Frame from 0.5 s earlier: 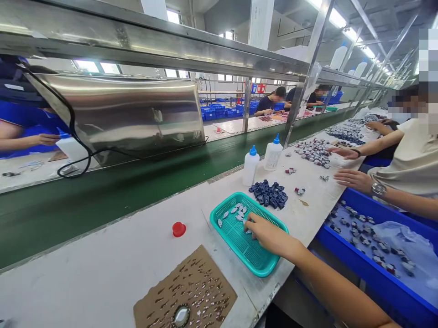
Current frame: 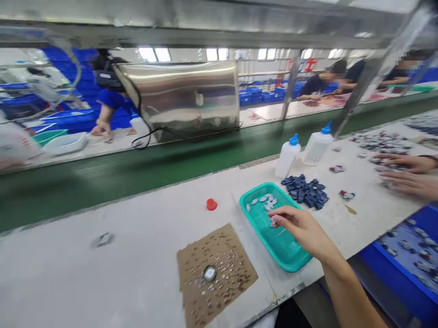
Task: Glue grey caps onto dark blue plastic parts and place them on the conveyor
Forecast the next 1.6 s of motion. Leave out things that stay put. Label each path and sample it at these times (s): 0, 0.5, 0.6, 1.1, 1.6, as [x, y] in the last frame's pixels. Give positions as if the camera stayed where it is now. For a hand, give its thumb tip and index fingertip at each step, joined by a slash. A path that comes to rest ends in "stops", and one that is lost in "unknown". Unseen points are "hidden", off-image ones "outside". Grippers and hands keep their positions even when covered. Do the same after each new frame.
dark blue plastic part: hidden [152, 319] [166, 321] outside outside
small grey cap: [273, 221] [247, 243] [244, 244] [223, 266] [226, 272]
right hand: [272, 216]/[268, 217] [246, 236]/[240, 239] [242, 240]/[238, 239] [223, 277]/[226, 262] [227, 273]/[228, 262]

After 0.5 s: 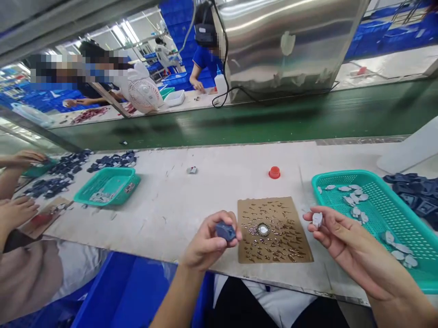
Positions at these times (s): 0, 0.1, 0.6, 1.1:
dark blue plastic part: [225, 231] [233, 238] [240, 253] [234, 254]
small grey cap: [317, 220] [312, 219] [280, 226] [277, 232]
left hand: [227, 243]/[227, 228] [240, 251]/[238, 233] [252, 270]/[241, 248] [245, 270]/[233, 246]
right hand: [321, 213]/[306, 212] [314, 215]/[302, 211] [280, 235]/[283, 224] [280, 233]/[281, 226]

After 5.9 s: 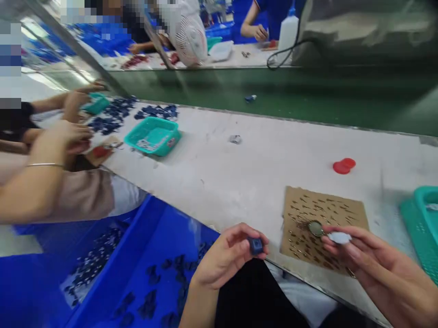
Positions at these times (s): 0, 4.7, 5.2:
dark blue plastic part: [256, 245] [268, 94] [268, 94]

